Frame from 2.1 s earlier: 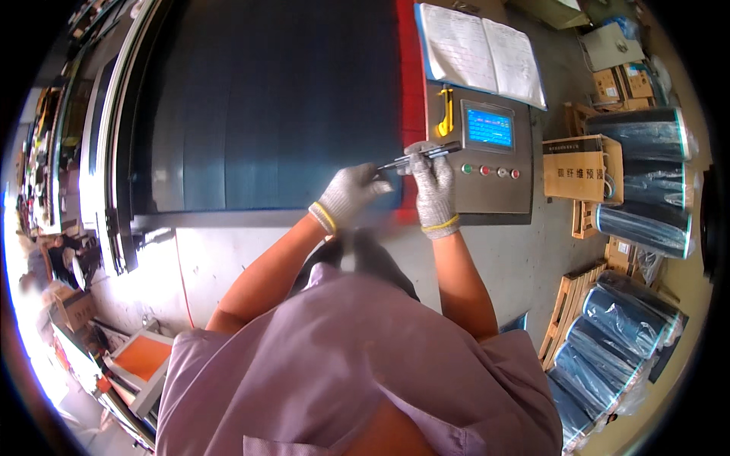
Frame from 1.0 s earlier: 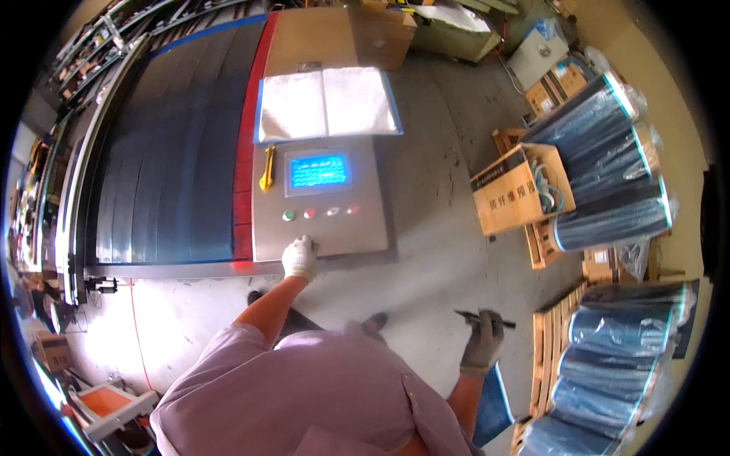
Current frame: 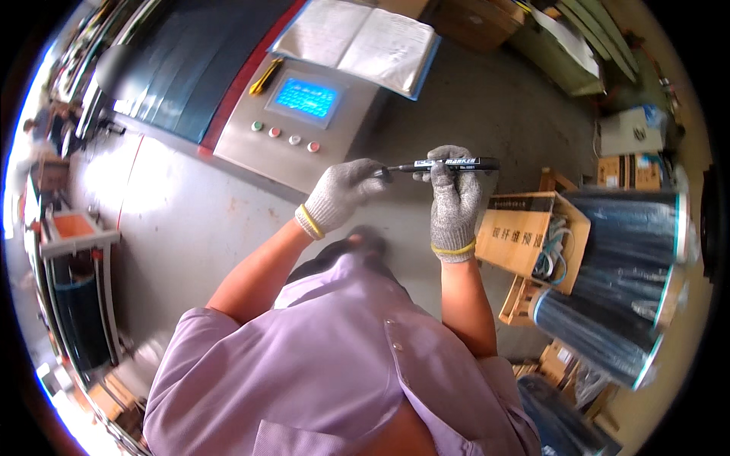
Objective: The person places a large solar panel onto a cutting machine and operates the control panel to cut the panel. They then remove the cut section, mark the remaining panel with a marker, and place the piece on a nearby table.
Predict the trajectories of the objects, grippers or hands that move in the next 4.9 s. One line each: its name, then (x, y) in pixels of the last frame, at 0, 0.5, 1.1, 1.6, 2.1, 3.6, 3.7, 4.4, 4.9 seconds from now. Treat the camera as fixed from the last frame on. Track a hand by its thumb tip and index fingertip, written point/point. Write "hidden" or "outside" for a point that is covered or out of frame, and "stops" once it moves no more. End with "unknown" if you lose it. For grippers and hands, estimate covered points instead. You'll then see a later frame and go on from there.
black marker pen: (447, 165) (280, 183) (249, 130) (235, 126) hidden hidden hidden hidden hidden
long dark sheet strip: hidden hidden hidden (206, 53) (162, 61) (171, 59) (171, 59) (140, 51) (140, 51)
long dark sheet strip: hidden hidden hidden hidden hidden (130, 76) (130, 76) (130, 76) (146, 71)
left hand: (386, 185)/(383, 178) (280, 216)/(277, 200) (155, 223)/(161, 223) (175, 126)/(176, 134) (124, 122)/(123, 115) (138, 125)/(137, 133) (136, 124)/(136, 133) (108, 106)/(109, 107) (116, 137)/(116, 139)
right hand: (434, 163)/(433, 157) (289, 175)/(294, 171) (275, 124)/(278, 113) (179, 131)/(177, 119) (158, 90)/(166, 87) (168, 85)/(172, 86) (169, 85)/(174, 86) (137, 77)/(146, 69) (134, 87)/(138, 87)

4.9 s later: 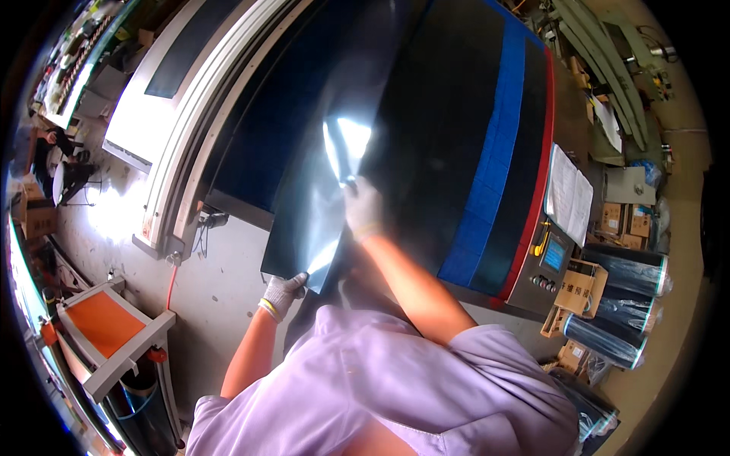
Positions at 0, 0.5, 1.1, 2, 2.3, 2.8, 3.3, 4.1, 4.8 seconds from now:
long dark sheet strip: (416, 131) (392, 162) (392, 168) (408, 127) (377, 177) (215, 80) (143, 54) (191, 27) (191, 27)
long dark sheet strip: (340, 142) (385, 164) (388, 167) hidden hidden hidden hidden hidden hidden
long dark sheet strip: (456, 142) (456, 142) (456, 142) (456, 142) (456, 142) (456, 142) (456, 142) (456, 142) (457, 119)
left hand: (305, 273)/(303, 273) (339, 258)/(338, 264) (354, 251)/(344, 242) (354, 253)/(348, 231) (315, 327)/(320, 297) (134, 264)/(131, 242) (111, 153)/(113, 144) (196, 179)/(203, 163) (366, 232)/(372, 220)
right hand: (346, 185)/(350, 183) (401, 185)/(407, 190) (408, 194)/(423, 183) (373, 239)/(369, 235) (397, 158)/(382, 150) (249, 33)/(263, 22) (326, 160)/(332, 158) (402, 266)/(428, 245) (392, 242)/(405, 226)

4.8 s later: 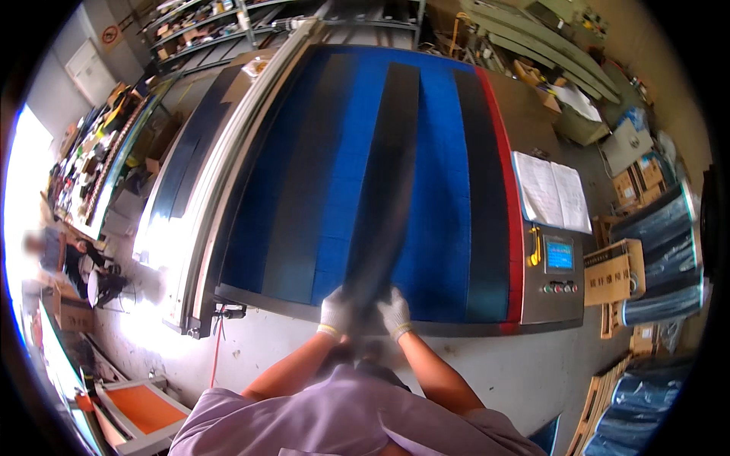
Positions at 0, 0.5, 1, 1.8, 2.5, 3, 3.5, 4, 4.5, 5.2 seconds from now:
long dark sheet strip: (387, 177) (304, 160) (296, 168) (384, 202) (480, 192) hidden hidden hidden hidden hidden
long dark sheet strip: (310, 171) (310, 171) (295, 177) (362, 203) (419, 180) hidden hidden hidden hidden hidden
long dark sheet strip: (486, 188) (486, 188) (486, 188) (486, 188) (464, 210) (424, 227) (368, 286) (400, 275) (404, 289) (452, 288)
left hand: (349, 298)/(351, 286) (277, 270)/(267, 262) (288, 301)/(264, 287) (362, 296)/(363, 285) (428, 314)/(430, 305) (426, 323)/(426, 317) (345, 445)/(333, 440) (217, 384)/(220, 381) (163, 215)/(163, 205) (483, 316)/(483, 308)
right hand: (377, 301)/(387, 285) (312, 275)/(319, 273) (328, 299)/(333, 298) (401, 306)/(408, 293) (455, 337)/(450, 321) (462, 268)/(459, 267) (385, 226)/(381, 233) (518, 237)/(512, 219) (476, 306)/(472, 305) (552, 285)/(553, 280)

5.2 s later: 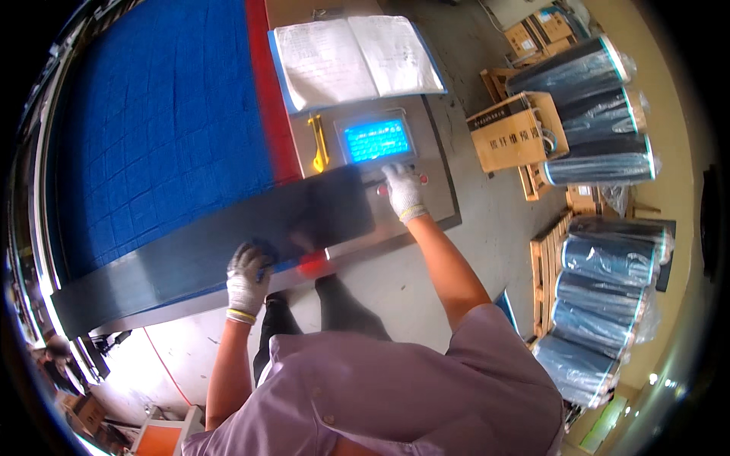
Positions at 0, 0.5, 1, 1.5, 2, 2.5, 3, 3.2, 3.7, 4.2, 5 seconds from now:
black marker pen: (388, 180) (347, 237) (341, 205) (330, 229) (357, 214) (349, 241) (327, 248) (317, 250) (312, 250) (344, 231) (365, 217)
left hand: (265, 270)/(263, 259) (330, 238)/(333, 224) (341, 242)/(340, 228) (318, 258)/(312, 254) (232, 258)/(224, 240) (233, 252)/(225, 235) (234, 250)/(226, 233) (235, 250)/(227, 233) (235, 255)/(225, 237) stops
right hand: (385, 183)/(385, 175) (346, 244)/(345, 235) (339, 216)/(340, 211) (326, 234)/(328, 234) (347, 213)/(345, 209) (343, 231)/(340, 226) (311, 245)/(313, 240) (303, 248)/(306, 243) (303, 250)/(305, 246) (340, 226)/(340, 214) (357, 202)/(367, 189)

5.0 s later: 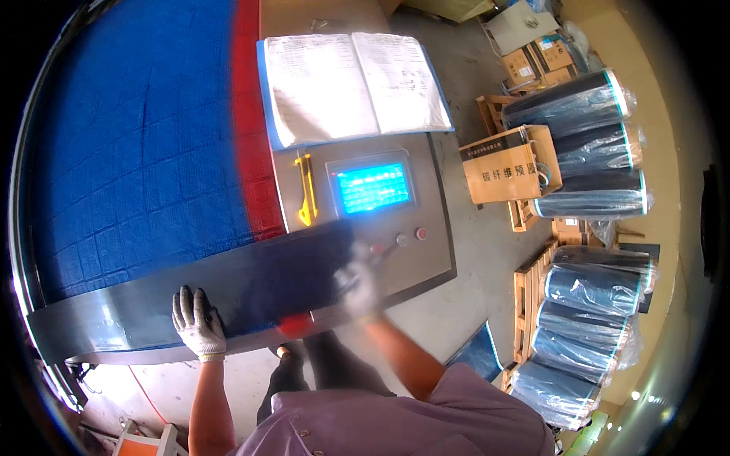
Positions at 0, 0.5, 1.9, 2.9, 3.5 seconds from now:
black marker pen: (356, 277) (435, 117) (318, 125) (465, 139) (379, 314)
white notebook page: (400, 83) (395, 82) (317, 89) (397, 68) (406, 100)
left hand: (209, 312)/(196, 290) (210, 316)/(197, 294) (211, 317)/(197, 294) (211, 314)/(197, 292) (203, 296)/(189, 279)
right hand: (348, 260)/(360, 245) (414, 115)/(436, 110) (316, 138)/(310, 134) (464, 132)/(463, 131) (373, 307)/(369, 291)

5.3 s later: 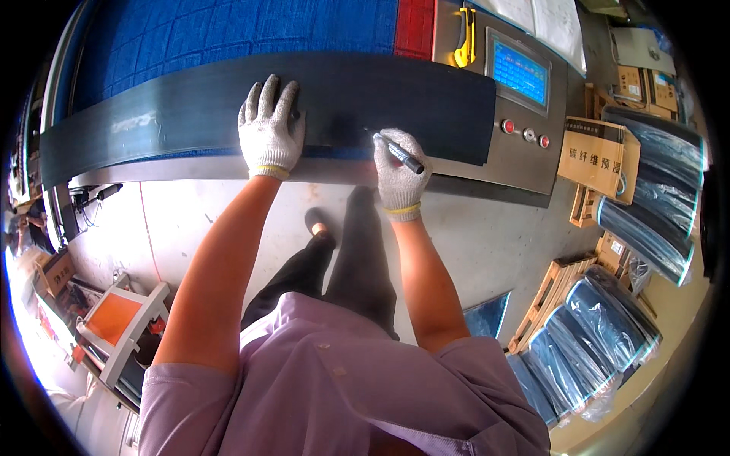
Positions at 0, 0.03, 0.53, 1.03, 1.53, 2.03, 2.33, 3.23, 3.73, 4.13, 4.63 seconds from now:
black marker pen: (398, 153) (397, 153) (400, 157) (404, 154) (404, 156) (399, 155) (408, 158) (424, 160) (432, 155) (437, 157) (436, 163)
right hand: (378, 141)/(385, 135) (377, 141)/(385, 135) (378, 145)/(384, 139) (382, 144)/(391, 135) (386, 145)/(393, 137) (383, 147)/(392, 141) (391, 148)/(398, 141) (405, 147)/(409, 142) (413, 142)/(418, 137) (421, 144)/(425, 139) (422, 148)/(425, 144)

